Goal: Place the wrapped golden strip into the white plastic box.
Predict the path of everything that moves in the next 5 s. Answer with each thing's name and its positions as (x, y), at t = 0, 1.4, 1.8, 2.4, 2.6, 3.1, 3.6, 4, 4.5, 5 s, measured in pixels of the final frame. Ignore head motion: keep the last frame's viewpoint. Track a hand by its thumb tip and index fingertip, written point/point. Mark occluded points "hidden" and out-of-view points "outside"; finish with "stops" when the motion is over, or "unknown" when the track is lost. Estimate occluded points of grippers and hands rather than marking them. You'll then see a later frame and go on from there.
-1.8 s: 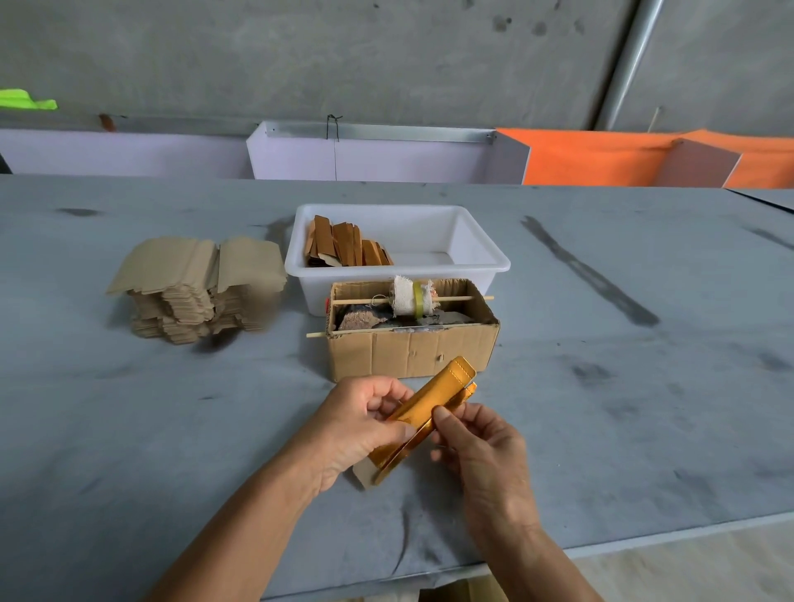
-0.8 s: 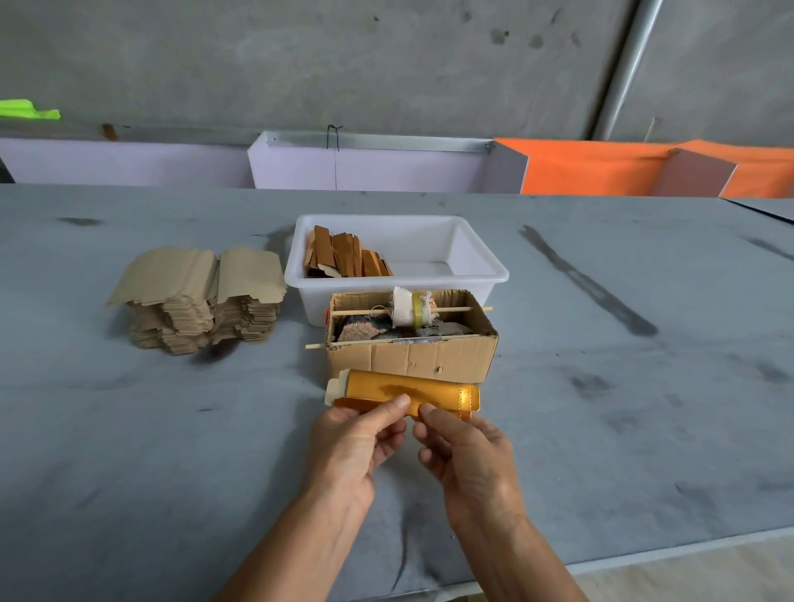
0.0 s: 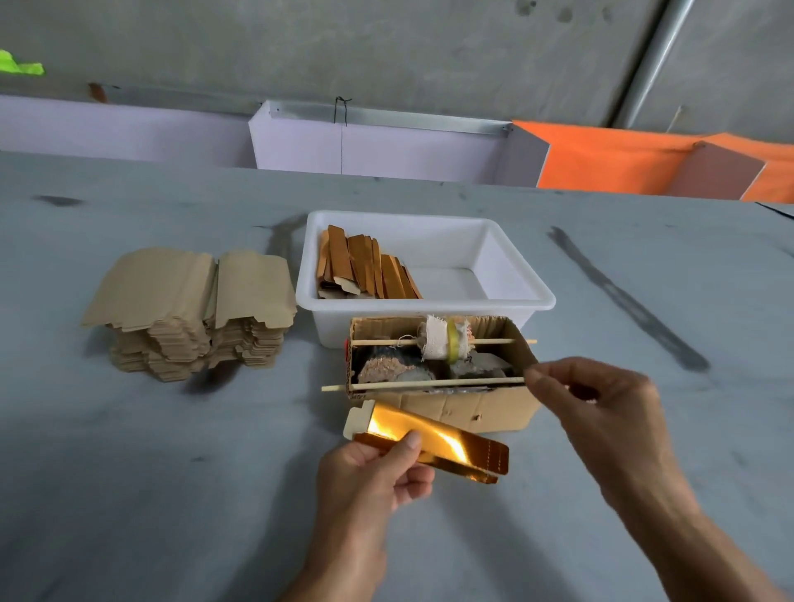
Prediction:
folded golden cardstock sleeve: (428, 442) (431, 448) (429, 447) (429, 447) (429, 448) (430, 446) (437, 446) (443, 435) (438, 427) (437, 426)
left hand: (420, 439)/(423, 454) (420, 439)/(420, 445) (420, 439)/(420, 445) (420, 439)/(421, 446) (420, 440)/(422, 449) (421, 438)/(423, 446) (429, 437)/(428, 445) (436, 429)/(437, 437) (431, 421)/(433, 428) (431, 421)/(428, 427)
right hand: (521, 371)/(519, 383) (459, 382)/(479, 366) (457, 381)/(473, 365) (446, 382)/(463, 363) (448, 379)/(463, 363) (462, 378)/(474, 364) (471, 383)/(474, 370) (470, 377)/(475, 364) (465, 374)/(472, 355) (474, 400)/(493, 390)

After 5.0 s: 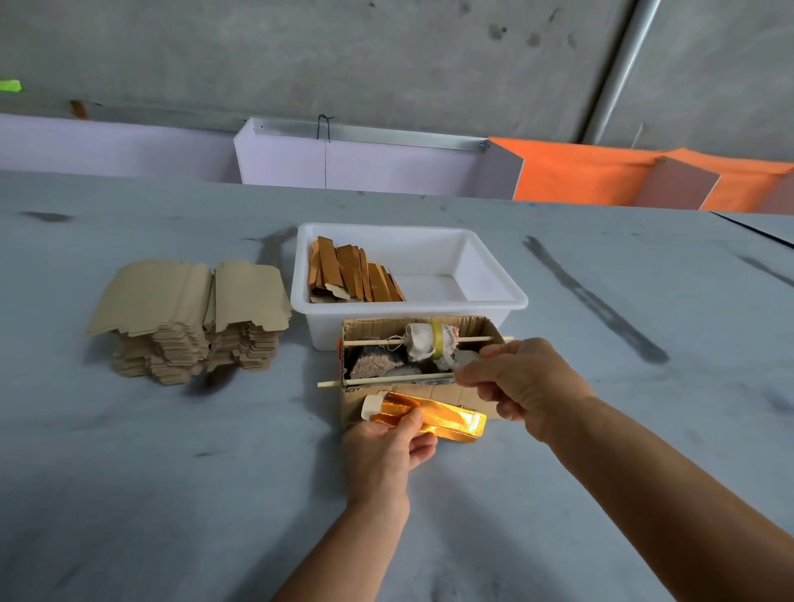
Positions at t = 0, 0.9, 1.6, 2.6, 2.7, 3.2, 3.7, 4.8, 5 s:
right hand: (456, 387)/(472, 377) (451, 382)/(481, 369) (448, 393)/(475, 376) (454, 402)/(460, 409) (454, 399)/(459, 406) stops

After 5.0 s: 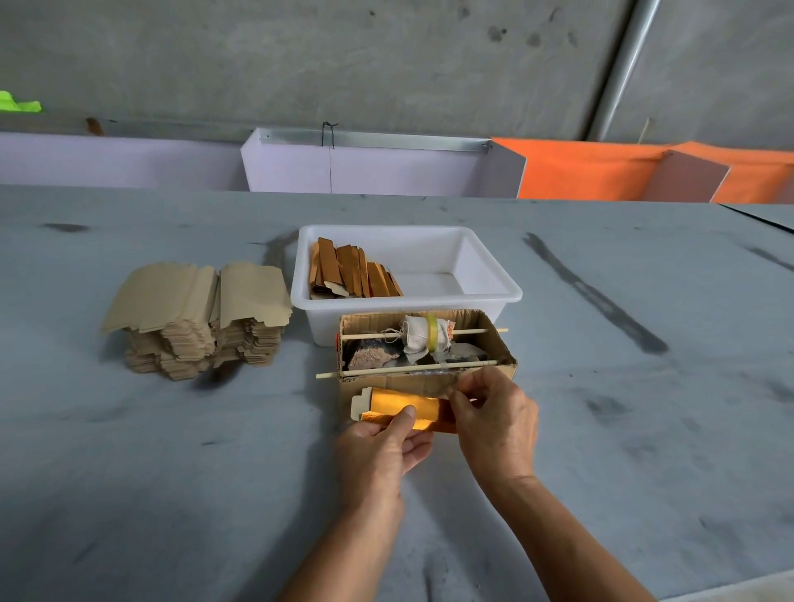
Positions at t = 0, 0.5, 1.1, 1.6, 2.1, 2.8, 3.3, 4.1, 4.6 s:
folded golden cardstock sleeve: (414, 411) (415, 417) (420, 418) (414, 422) (411, 424) (415, 424) (417, 427) (416, 408) (419, 413)
left hand: (414, 409)/(412, 417) (409, 414)/(410, 422) (421, 421)/(420, 426) (413, 421)/(414, 426) (413, 422)/(414, 431) (416, 425)/(418, 433) (427, 433)/(425, 436) (413, 401)/(398, 405) (419, 406)/(413, 413)
right hand: (457, 388)/(453, 390) (458, 396)/(465, 407) (430, 439)/(450, 449) (417, 451)/(434, 446) (417, 451)/(423, 437) (419, 454)/(421, 434) (422, 456)/(418, 438) (437, 454)/(472, 394) (419, 444)/(411, 459)

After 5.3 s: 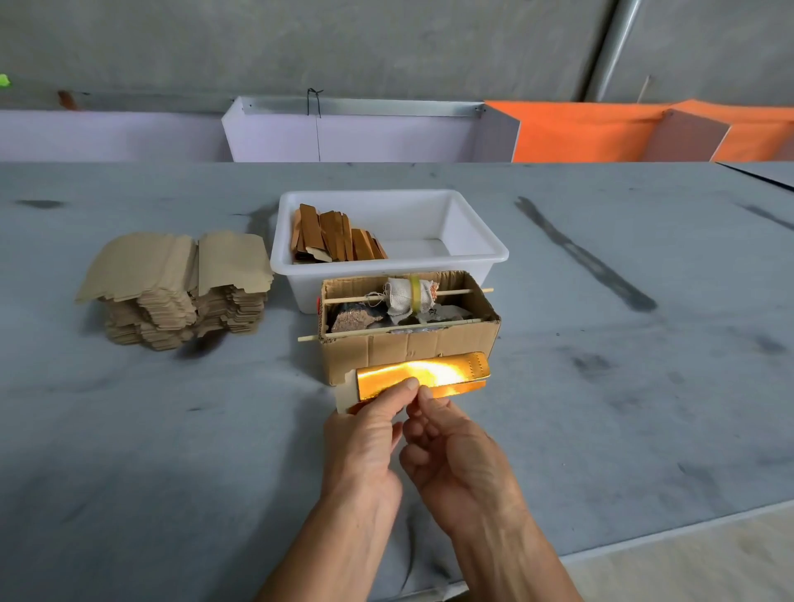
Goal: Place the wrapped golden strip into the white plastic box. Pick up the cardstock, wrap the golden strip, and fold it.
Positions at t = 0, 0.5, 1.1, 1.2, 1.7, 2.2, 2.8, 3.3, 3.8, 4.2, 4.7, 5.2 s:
folded golden cardstock sleeve: (414, 379) (425, 378) (426, 389) (424, 389) (423, 389) (414, 373) (367, 309) (334, 223) (337, 212) (332, 228) (324, 229) (322, 227)
left hand: (417, 383)/(410, 384) (421, 387)/(416, 390) (403, 383)/(414, 398) (401, 382)/(413, 402) (389, 387)/(374, 379) (398, 368)/(393, 369) (364, 317)/(359, 313) (331, 243)/(319, 232) (313, 217)/(314, 201) (328, 245)/(325, 227) (304, 242)/(317, 229) (319, 241)/(321, 227)
right hand: (407, 394)/(416, 404) (413, 395)/(425, 400) (423, 385)/(425, 394) (431, 380)/(424, 394) (411, 396)/(425, 398) (410, 381)/(414, 393) (383, 309)/(381, 326) (356, 231)/(348, 233) (351, 208)/(350, 209) (346, 239)/(338, 238) (341, 238)/(334, 238) (343, 218)/(339, 221)

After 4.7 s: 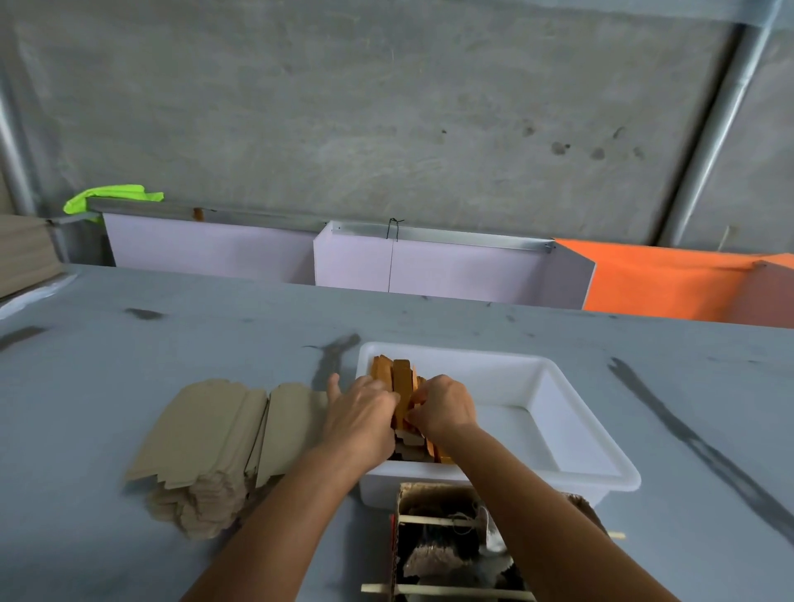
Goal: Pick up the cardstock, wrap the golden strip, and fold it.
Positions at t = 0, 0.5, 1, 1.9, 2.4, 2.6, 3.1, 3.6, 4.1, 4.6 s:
flat gold and brown cardstock blank: (294, 431) (294, 431) (294, 431) (294, 431) (298, 424) (296, 424) (294, 426) (352, 434) outside outside
left hand: (380, 416)/(396, 398) (398, 419)/(402, 398) (414, 432)/(410, 394) (302, 423)/(317, 384) (219, 466)/(240, 418) (222, 466)/(245, 421) (228, 460)/(248, 419) (314, 414)/(283, 377) (417, 580)/(426, 570) outside
right hand: (420, 409)/(412, 407) (427, 389)/(420, 388) (432, 421)/(433, 435) (346, 411)/(335, 385) (279, 465)/(284, 460) (279, 466)/(285, 461) (293, 461)/(291, 461) (396, 410)/(424, 468) outside outside

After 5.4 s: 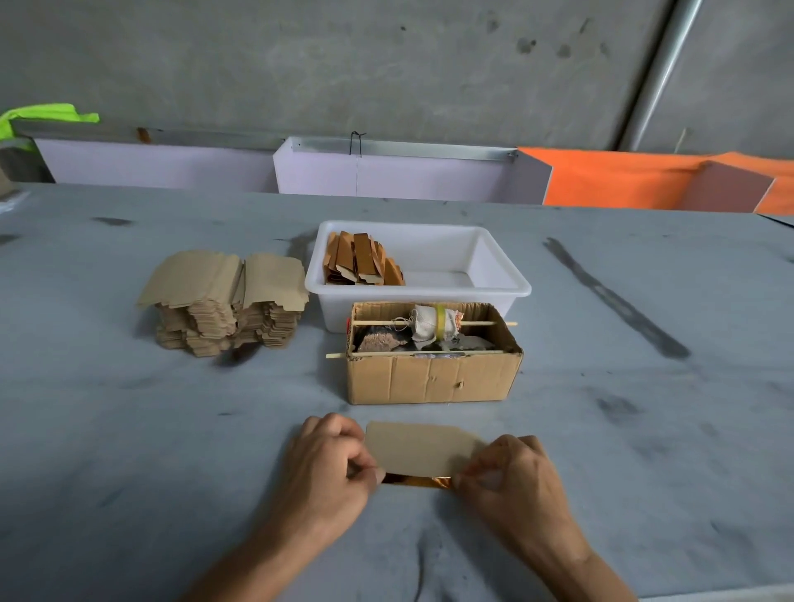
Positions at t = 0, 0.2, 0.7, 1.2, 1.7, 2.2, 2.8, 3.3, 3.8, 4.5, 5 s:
flat gold and brown cardstock blank: (419, 454) (420, 454) (418, 455) (418, 453) (417, 450) (415, 453) (418, 452) (410, 463) (409, 470) (415, 471) (415, 473)
left hand: (385, 466)/(379, 467) (385, 458)/(379, 464) (384, 460)/(363, 473) (379, 467)/(395, 475) (406, 493)/(403, 498) (366, 525)/(373, 516) (393, 424)/(384, 415) (388, 435)/(384, 436) (389, 433)/(396, 432) (366, 482)/(367, 491) (400, 469)/(404, 454)
right hand: (450, 468)/(455, 468) (450, 467)/(463, 473) (457, 462)/(463, 466) (456, 484)/(441, 491) (442, 494)/(428, 487) (476, 525)/(465, 530) (471, 445)/(457, 443) (448, 427)/(431, 425) (440, 426)/(430, 433) (459, 471)/(450, 478) (458, 490)/(432, 480)

